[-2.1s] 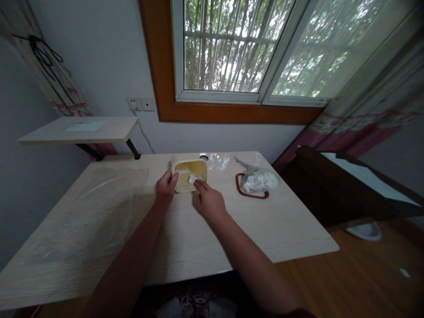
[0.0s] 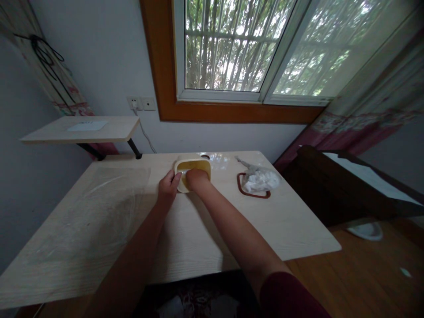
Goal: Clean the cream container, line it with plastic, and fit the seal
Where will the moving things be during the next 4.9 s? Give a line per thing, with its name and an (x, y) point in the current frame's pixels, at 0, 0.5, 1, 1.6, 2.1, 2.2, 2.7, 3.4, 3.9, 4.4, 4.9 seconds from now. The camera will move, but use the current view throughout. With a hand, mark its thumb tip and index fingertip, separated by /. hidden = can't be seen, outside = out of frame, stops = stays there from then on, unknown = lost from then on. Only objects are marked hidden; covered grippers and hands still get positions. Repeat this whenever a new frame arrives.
small white wipe: hidden hidden hidden (189, 185) (193, 182) (188, 184) (194, 185) (185, 187) (193, 182) (181, 182) (180, 184)
right hand: (188, 180)/(191, 178) (187, 180)/(189, 179) (188, 188)/(187, 185) (203, 197)/(193, 189) (202, 198)/(194, 188) (198, 201)/(189, 187) (209, 201)/(196, 186) (197, 202)/(188, 187) (203, 199)/(195, 185) (193, 198)/(184, 184) (192, 198)/(183, 185)

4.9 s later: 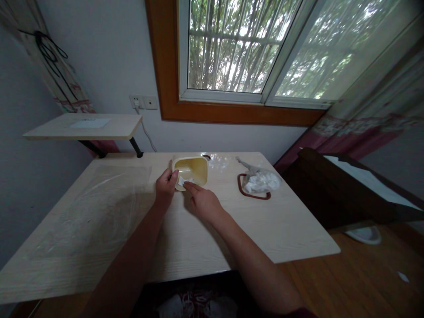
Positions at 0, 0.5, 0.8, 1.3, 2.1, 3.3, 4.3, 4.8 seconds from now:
small white wipe: (182, 183) (190, 181) (188, 182) (188, 184) (184, 187) (187, 186) hidden hidden
left hand: (177, 172)/(171, 182) (178, 172)/(172, 182) (179, 173)/(174, 183) (180, 173)/(174, 183) (180, 173)/(175, 183) (180, 173)/(174, 183) (184, 175)/(176, 184) (185, 175)/(178, 184)
right hand: (192, 197)/(184, 184) (200, 195)/(193, 184) (197, 196)/(189, 182) (194, 198)/(187, 185) (190, 195)/(186, 186) (192, 189)/(191, 183) (187, 183)/(189, 183) (189, 178)/(191, 180)

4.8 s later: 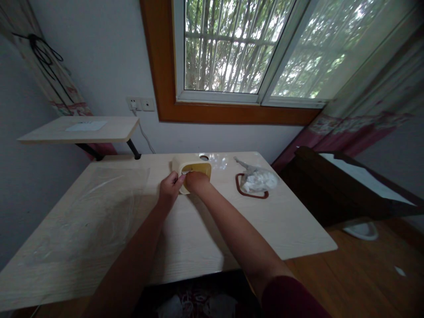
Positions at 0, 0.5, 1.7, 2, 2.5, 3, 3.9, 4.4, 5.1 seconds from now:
cream plastic container: (193, 175) (194, 175) (188, 173) (187, 173) (187, 175) (186, 174) (184, 174) (185, 168) (188, 172)
small white wipe: hidden hidden (190, 182) (178, 185) (184, 182) (185, 181) (186, 179) (191, 177) (192, 179)
left hand: (183, 176)/(176, 185) (185, 177)/(177, 185) (175, 172)/(170, 182) (174, 172)/(170, 181) (173, 174)/(169, 182) (172, 173)/(169, 182) (170, 172)/(167, 181) (173, 172)/(177, 176) (172, 173)/(170, 172)
right hand: (187, 179)/(189, 181) (186, 180)/(189, 180) (198, 194)/(192, 184) (186, 201)/(180, 186) (191, 195)/(187, 184) (193, 194)/(189, 183) (194, 192)/(190, 181) (198, 180)/(196, 179) (200, 180)/(199, 179)

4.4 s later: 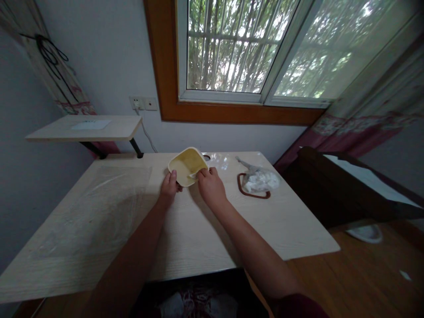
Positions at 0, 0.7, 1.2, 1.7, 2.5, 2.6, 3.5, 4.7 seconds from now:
cream plastic container: (187, 167) (190, 171) (190, 171) (195, 172) (198, 172) (197, 173) (197, 172) (189, 168)
small white wipe: (193, 176) (194, 178) (195, 180) (185, 182) (187, 183) (191, 181) (195, 179) (188, 173)
left hand: (175, 171)/(179, 175) (174, 172)/(172, 171) (176, 173)/(173, 180) (183, 176)/(179, 183) (186, 177)/(181, 184) (186, 177)/(181, 184) (186, 177)/(180, 184) (178, 173)/(174, 180)
right hand: (200, 179)/(198, 178) (202, 179)/(201, 178) (203, 188)/(200, 186) (187, 200)/(185, 183) (192, 201)/(187, 186) (197, 199)/(193, 184) (203, 195)/(196, 183) (196, 186)/(190, 175)

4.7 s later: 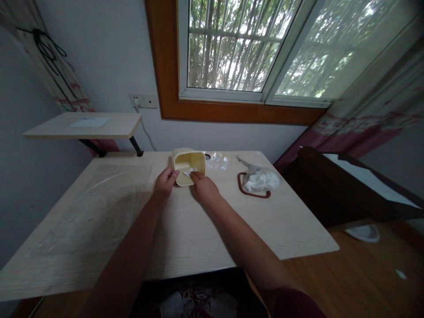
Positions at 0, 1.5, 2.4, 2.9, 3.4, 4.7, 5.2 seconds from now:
small white wipe: (188, 171) hidden hidden hidden (183, 181) (185, 177) (190, 176)
right hand: (196, 185)/(190, 174) (183, 178)/(186, 178) (185, 176)/(189, 174) (181, 176)/(183, 175) (191, 188)/(186, 184) (192, 195)/(187, 180) (195, 194)/(191, 180)

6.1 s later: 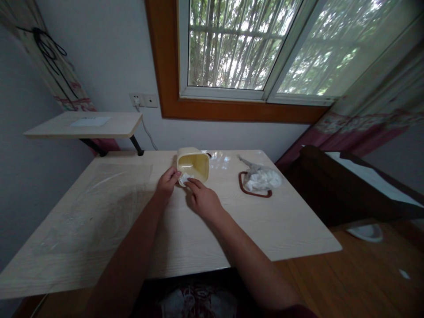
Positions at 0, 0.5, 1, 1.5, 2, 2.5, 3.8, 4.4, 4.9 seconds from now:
small white wipe: (184, 179) (184, 182) (192, 179) (197, 172) (184, 180) (188, 178) (197, 174) (197, 173) (187, 179)
left hand: (181, 172)/(177, 179) (181, 173)/(177, 179) (181, 173)/(178, 179) (183, 174)/(179, 178) (182, 173)/(180, 177) (181, 170)/(182, 169) (178, 169)/(175, 174) (181, 171)/(178, 177) (185, 173)/(181, 178)
right hand: (192, 196)/(185, 183) (189, 190)/(188, 182) (196, 180)/(194, 180) (202, 177)/(200, 174) (183, 191)/(185, 181) (191, 185)/(189, 180) (203, 182)/(198, 178) (198, 189)/(196, 176) (194, 191)/(191, 177)

